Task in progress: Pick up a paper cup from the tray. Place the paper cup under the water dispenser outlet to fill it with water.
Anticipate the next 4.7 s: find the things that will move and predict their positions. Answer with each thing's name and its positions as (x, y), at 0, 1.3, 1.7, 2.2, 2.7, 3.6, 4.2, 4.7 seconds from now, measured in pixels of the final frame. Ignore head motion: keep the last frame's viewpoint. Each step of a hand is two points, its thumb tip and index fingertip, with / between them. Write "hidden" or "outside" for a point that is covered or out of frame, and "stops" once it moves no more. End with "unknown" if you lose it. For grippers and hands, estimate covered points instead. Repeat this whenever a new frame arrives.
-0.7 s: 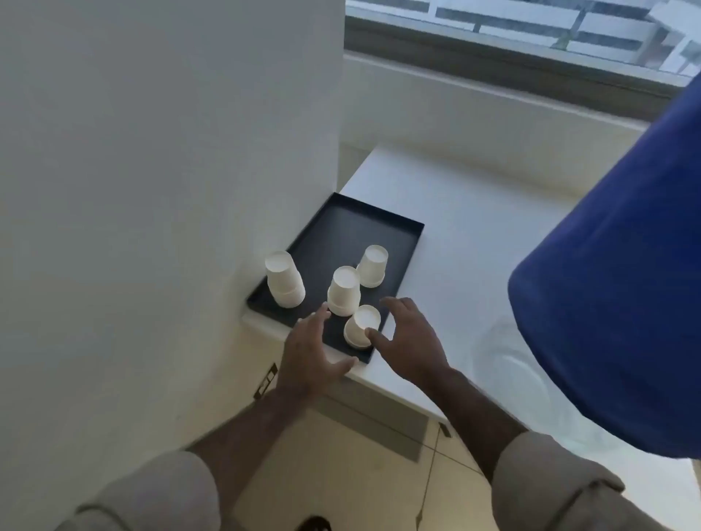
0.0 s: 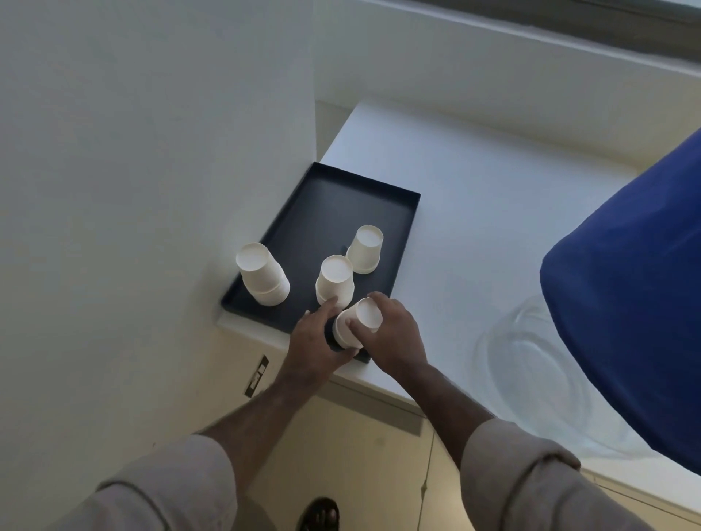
white paper cup: (360, 321) (460, 391) (474, 447) (493, 470) (518, 468) stops
white and blue dispenser tap: hidden outside (593, 514) (571, 497) (575, 489) (566, 483) (563, 482) (561, 480)
left hand: (362, 348)/(343, 300) (508, 444)/(458, 358) (508, 482)/(470, 421) (509, 506)/(493, 452) (533, 502)/(517, 451) (549, 500)/(525, 454) stops
right hand: (349, 319)/(365, 300) (491, 379)/(436, 373) (567, 474)/(553, 480) (555, 505)/(552, 481) (577, 481)/(575, 499) (576, 484)/(561, 480) stops

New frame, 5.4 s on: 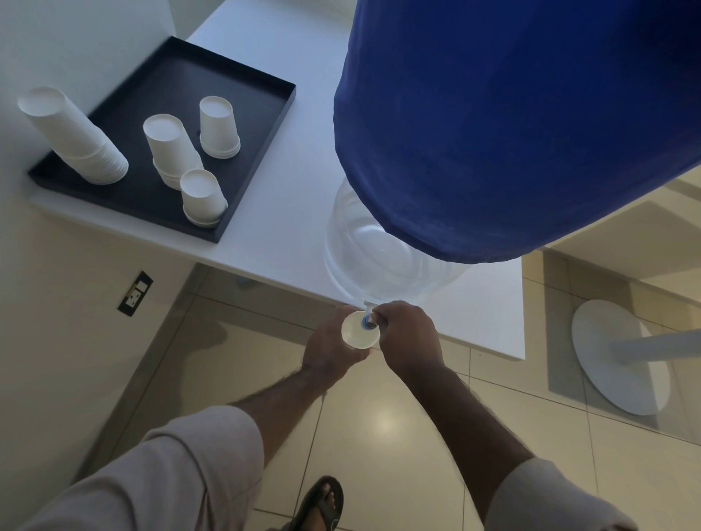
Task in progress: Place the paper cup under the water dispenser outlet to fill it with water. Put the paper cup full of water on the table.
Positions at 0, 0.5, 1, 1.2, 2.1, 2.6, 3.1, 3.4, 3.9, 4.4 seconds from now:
white paper cup: (359, 331) (359, 330) (354, 328) (354, 329) (350, 336) (358, 356) (405, 380) (442, 374) (496, 331) (492, 317)
left hand: (377, 351)/(362, 314) (376, 348)/(360, 314) (375, 345)/(360, 314) (372, 348)/(358, 314) (368, 356)/(353, 321) (373, 381)/(355, 336) (412, 408)/(395, 360) (420, 360)/(428, 353) (472, 315)/(478, 309) (479, 304)/(477, 298)
right hand: (382, 320)/(375, 318) (383, 319)/(375, 317) (370, 340)/(371, 319) (382, 329)/(385, 315) (368, 342)/(361, 332) (380, 365)/(369, 348) (429, 389)/(416, 372) (469, 380)/(456, 363) (524, 342)/(511, 326) (516, 327)/(509, 313)

